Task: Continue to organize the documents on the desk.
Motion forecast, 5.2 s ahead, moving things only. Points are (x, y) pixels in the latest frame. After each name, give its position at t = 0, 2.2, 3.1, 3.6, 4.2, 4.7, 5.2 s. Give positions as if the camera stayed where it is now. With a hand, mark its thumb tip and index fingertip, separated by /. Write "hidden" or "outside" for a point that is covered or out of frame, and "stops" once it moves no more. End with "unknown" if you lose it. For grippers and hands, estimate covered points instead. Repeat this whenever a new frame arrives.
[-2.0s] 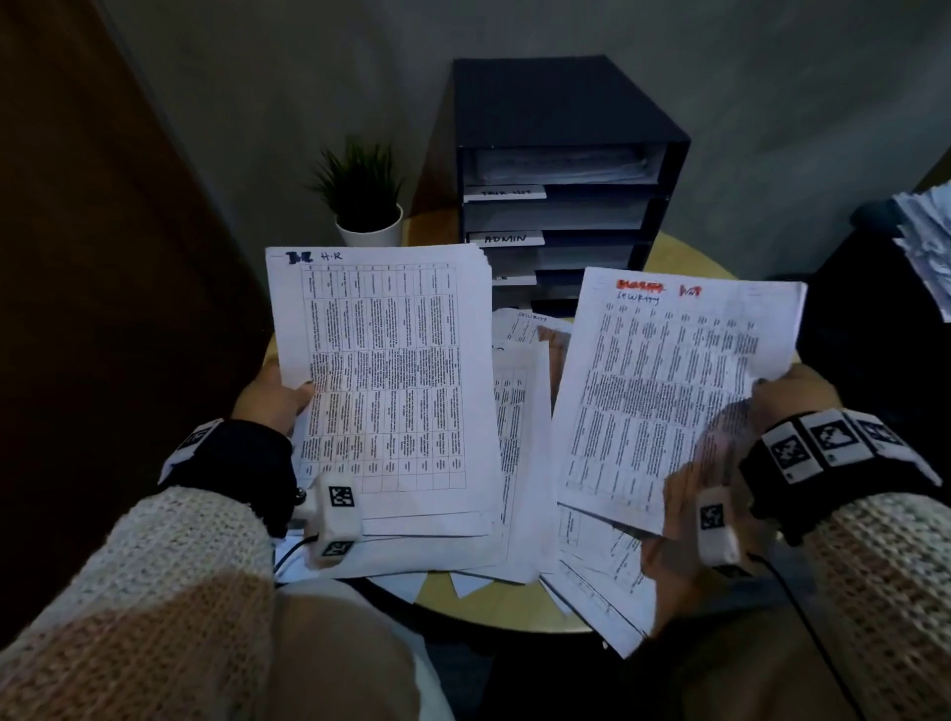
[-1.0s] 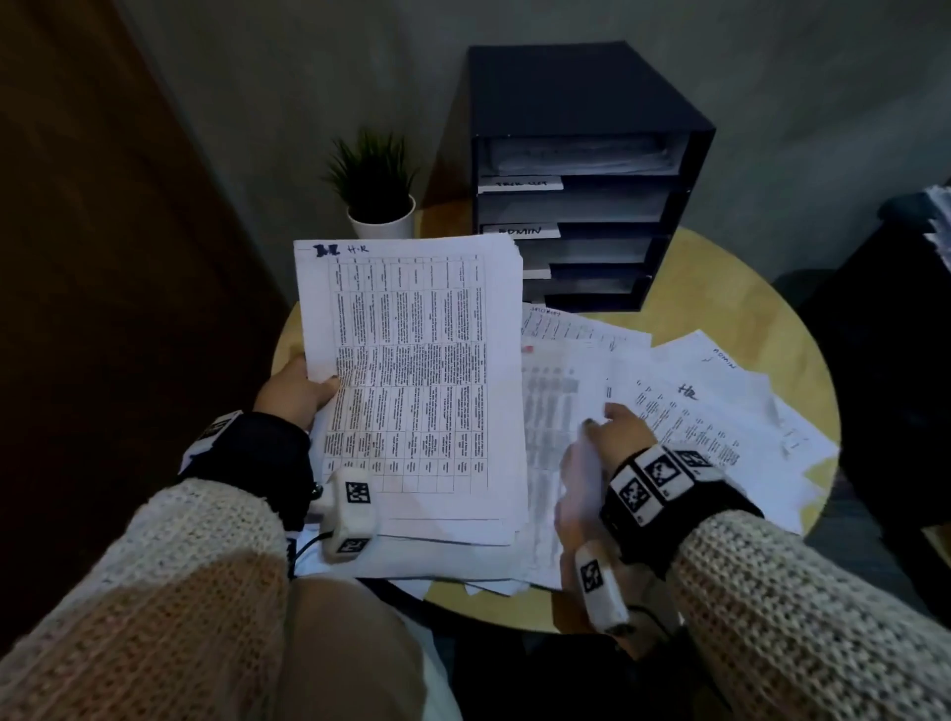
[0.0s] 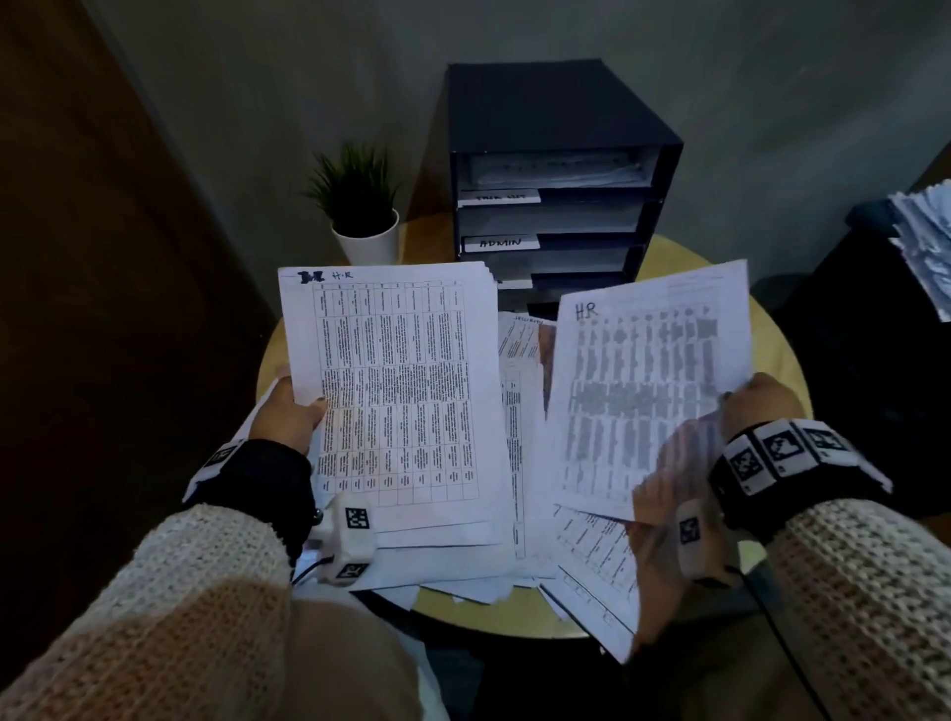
stack of HR documents: (398, 409) (489, 459) (499, 483) (522, 494) (508, 475) (476, 452) (450, 477)
printed sheet with large black HR heading: (646, 394) (480, 422) (461, 423) hidden hidden hidden hidden
printed sheet with small black HR heading: hidden (656, 446) (573, 455) (523, 472) (503, 458) (469, 437) (428, 438)
sheet with red Security IT heading: hidden hidden hidden (694, 410) (662, 479) (672, 396) (523, 424)
left hand: (325, 397)/(307, 378) (399, 423)/(392, 399) (438, 420)/(439, 403) (452, 432)/(445, 414) (430, 429)/(423, 404) (386, 429)/(372, 402) (383, 436)/(368, 412)
right hand: (737, 398)/(734, 401) (741, 431)/(737, 456) (668, 399)/(668, 406) (630, 434)/(627, 427) (696, 450)/(741, 460) (750, 297)/(779, 301) (579, 483)/(591, 475)

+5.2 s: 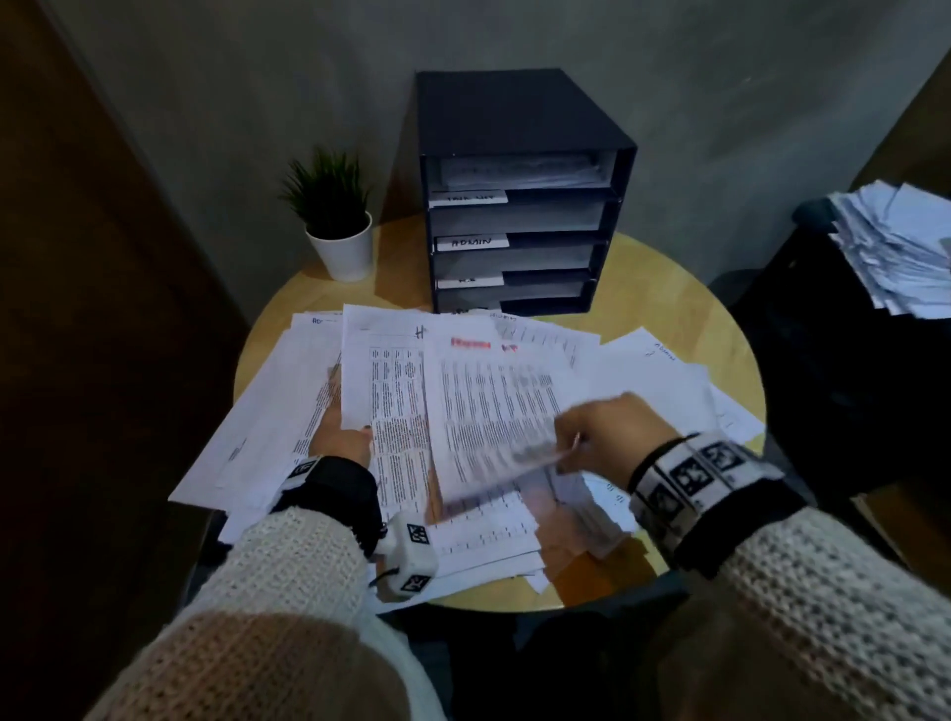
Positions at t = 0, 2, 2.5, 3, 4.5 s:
stack of HR documents: (431, 468) hidden (480, 453) (469, 450) (466, 460)
printed sheet with small black HR heading: (409, 431) hidden (476, 435) (467, 432) (460, 437)
printed sheets with blue HR heading: (654, 389) hidden (664, 354) (680, 374) (706, 402)

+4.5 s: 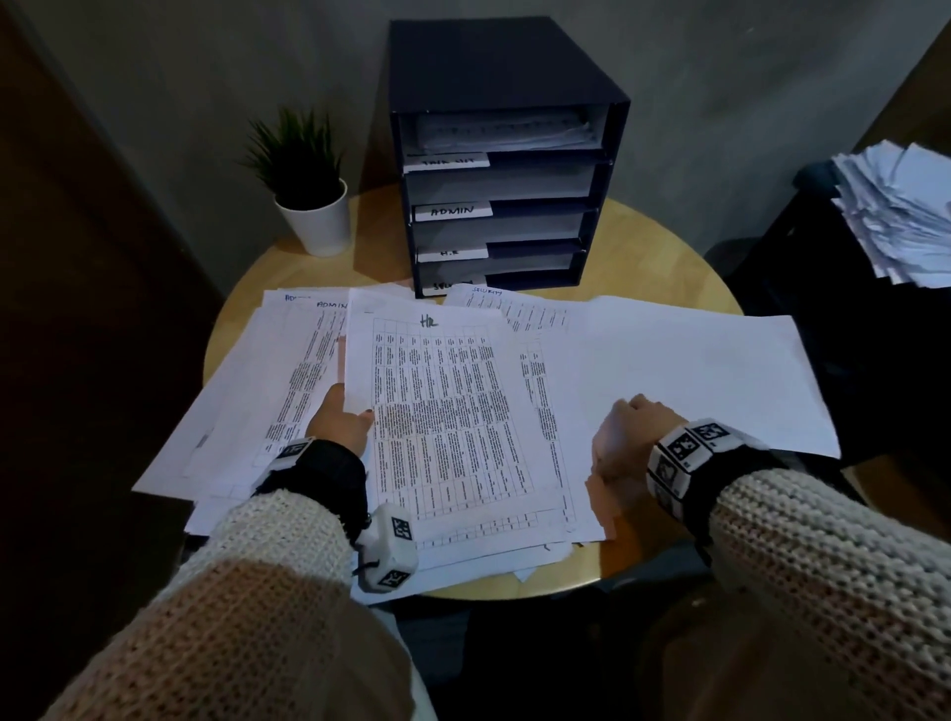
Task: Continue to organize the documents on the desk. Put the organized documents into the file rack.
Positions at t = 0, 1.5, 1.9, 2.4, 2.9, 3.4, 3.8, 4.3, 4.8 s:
stack of HR documents: (449, 443) (419, 443) (428, 445) (447, 453) (454, 444) (481, 440) (465, 385) (470, 327) (513, 284)
printed sheet with small black HR heading: (443, 419) (404, 414) (418, 417) hidden hidden hidden hidden hidden hidden
printed sheets with blue HR heading: (698, 379) (586, 315) (572, 344) (558, 374) (541, 405) (478, 415) (461, 363) (465, 324) (498, 291)
left hand: (368, 410)/(353, 394) (367, 408)/(350, 384) (374, 403)/(361, 381) (389, 408)/(383, 383) (382, 399)/(376, 383) (417, 395)/(398, 381) (391, 372)/(368, 340) (401, 371)/(373, 341) (383, 364)/(370, 340)
right hand: (600, 473)/(615, 437) (658, 295)/(676, 287) unknown

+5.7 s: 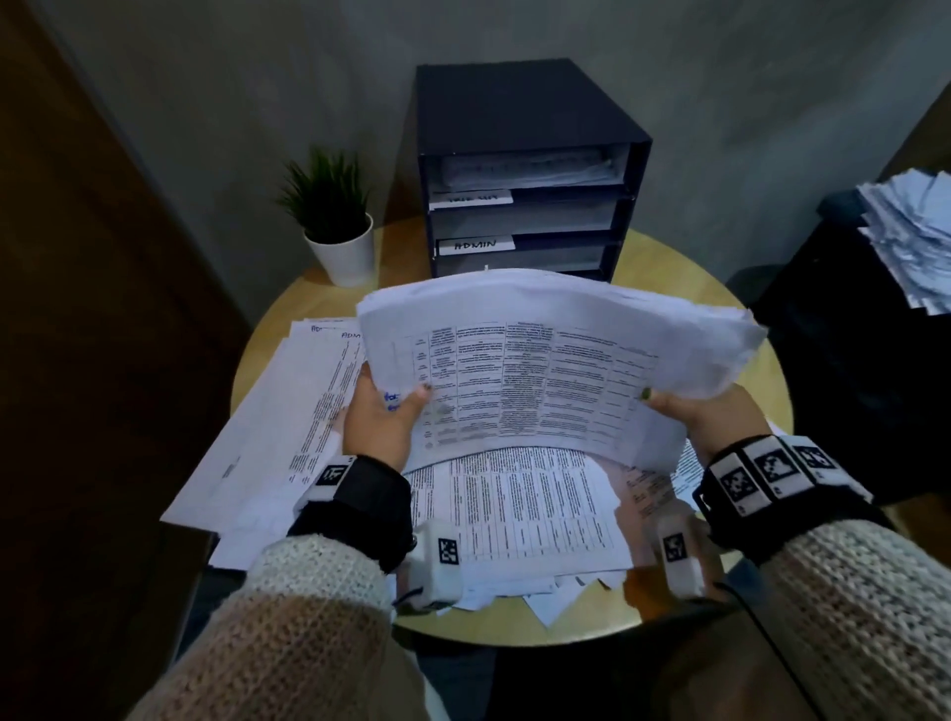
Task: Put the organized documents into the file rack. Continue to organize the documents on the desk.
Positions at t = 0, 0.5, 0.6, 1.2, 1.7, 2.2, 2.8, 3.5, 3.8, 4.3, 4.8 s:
stack of HR documents: (542, 372) (539, 371) (541, 374) (533, 435) (560, 428) (534, 335) (525, 282) (517, 263) stops
sheet with red Security IT heading: (528, 513) (528, 513) (528, 513) (528, 513) (528, 513) (528, 513) (528, 513) (528, 513) (528, 513) (528, 513) (522, 455)
printed sheets with blue HR heading: (528, 379) (524, 382) (525, 381) (524, 431) (555, 404) (532, 324) (523, 270) hidden hidden hidden hidden
left hand: (430, 384)/(404, 353) (430, 412)/(420, 389) (426, 408)/(418, 382) (412, 351)/(390, 340) (479, 402)/(471, 386) (476, 360)/(482, 362) (473, 288)/(470, 303) (476, 281)/(477, 268) (482, 298)/(488, 287) (425, 410)/(422, 410) (450, 416)/(452, 407)
right hand: (625, 391)/(651, 382) (654, 367)/(656, 357) (652, 341)/(677, 324) (645, 394)/(655, 399) (644, 420)/(655, 445) (604, 340)/(608, 357) (590, 304)/(592, 304) (557, 269)/(563, 256) (556, 278)/(554, 285) (600, 386)/(609, 384) (593, 408)/(602, 414)

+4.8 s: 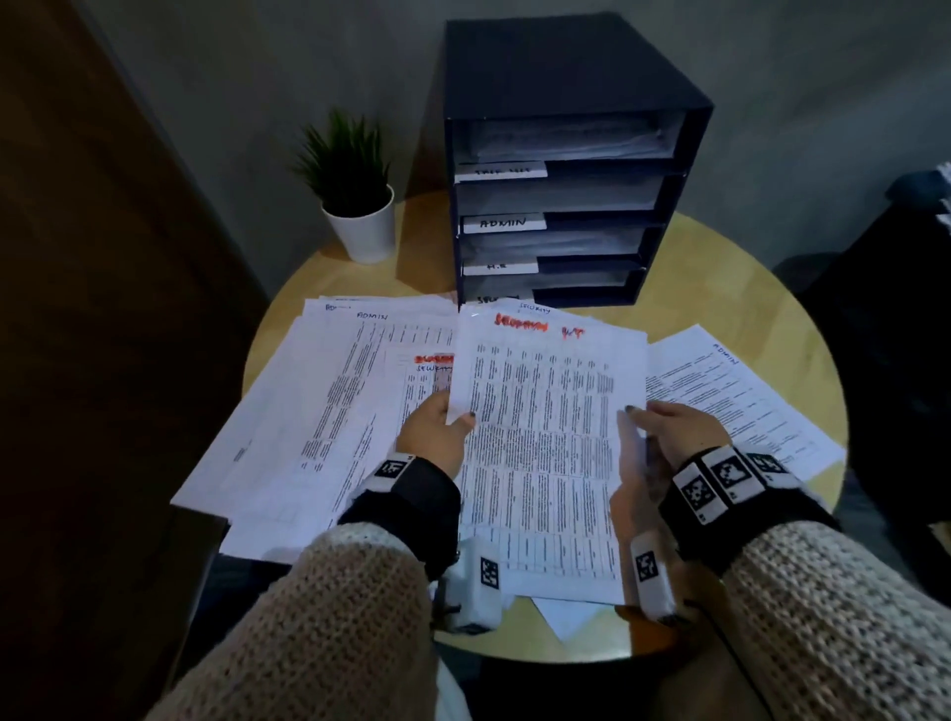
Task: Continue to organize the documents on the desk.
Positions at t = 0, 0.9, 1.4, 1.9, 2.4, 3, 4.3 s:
sheet with red heading and blue Security note: (409, 409) (464, 428) hidden hidden hidden hidden hidden
sheet with red Security IT heading: (542, 450) (585, 457) (573, 454) (562, 459) (584, 455) (599, 457) (592, 453)
sheet with black Task List heading: hidden (384, 428) (384, 428) (384, 428) (420, 438) (459, 458) (458, 447)
left hand: (468, 410)/(470, 400) (435, 398)/(439, 396) (507, 406)/(490, 384) (501, 422)/(490, 403) (404, 424)/(373, 390) (431, 414)/(428, 423) (467, 428)/(466, 407)
right hand: (623, 408)/(633, 414) (672, 421)/(676, 440) (672, 420)/(680, 435) (651, 443)/(664, 444) (668, 435)/(673, 431) (685, 434)/(697, 443) (678, 428)/(691, 450)

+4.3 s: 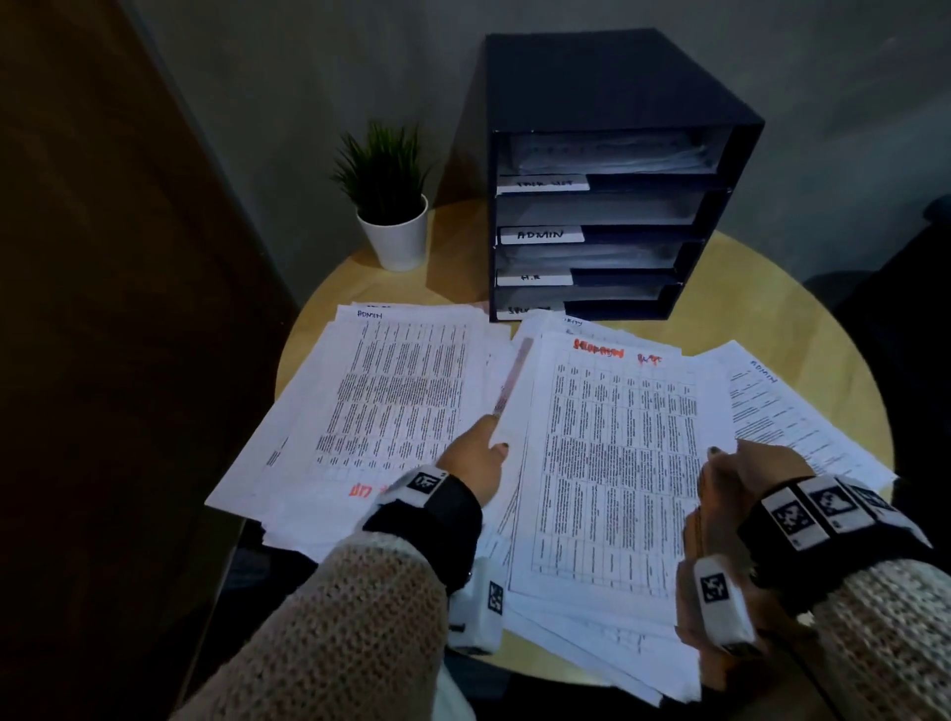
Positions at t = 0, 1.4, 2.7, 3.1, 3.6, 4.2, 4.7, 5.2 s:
sheet with red Security IT heading: (621, 468) (632, 469) (641, 456) (647, 449) (656, 449) (651, 447) (628, 467) (665, 367)
Admin sheet with red Task List note: (394, 404) (421, 417) (428, 440) (383, 349) (346, 304) (508, 417) (519, 475) (519, 475)
Security sheet with blue IT note: hidden hidden hidden hidden hidden (408, 410) (408, 410) (421, 428)
left hand: (500, 439)/(497, 417) (378, 424)/(330, 415) (359, 430)/(338, 414) (309, 374)/(304, 368) (276, 343)/(254, 326) (479, 424)/(462, 394) (423, 421)/(399, 410) (373, 433)/(320, 436)
right hand: (715, 446)/(728, 470) (718, 446)/(722, 454) (720, 444)/(713, 446) (724, 443)/(717, 442) (735, 451)/(706, 437) (716, 438)/(722, 448) (724, 436)/(722, 442) (744, 392)/(755, 408)

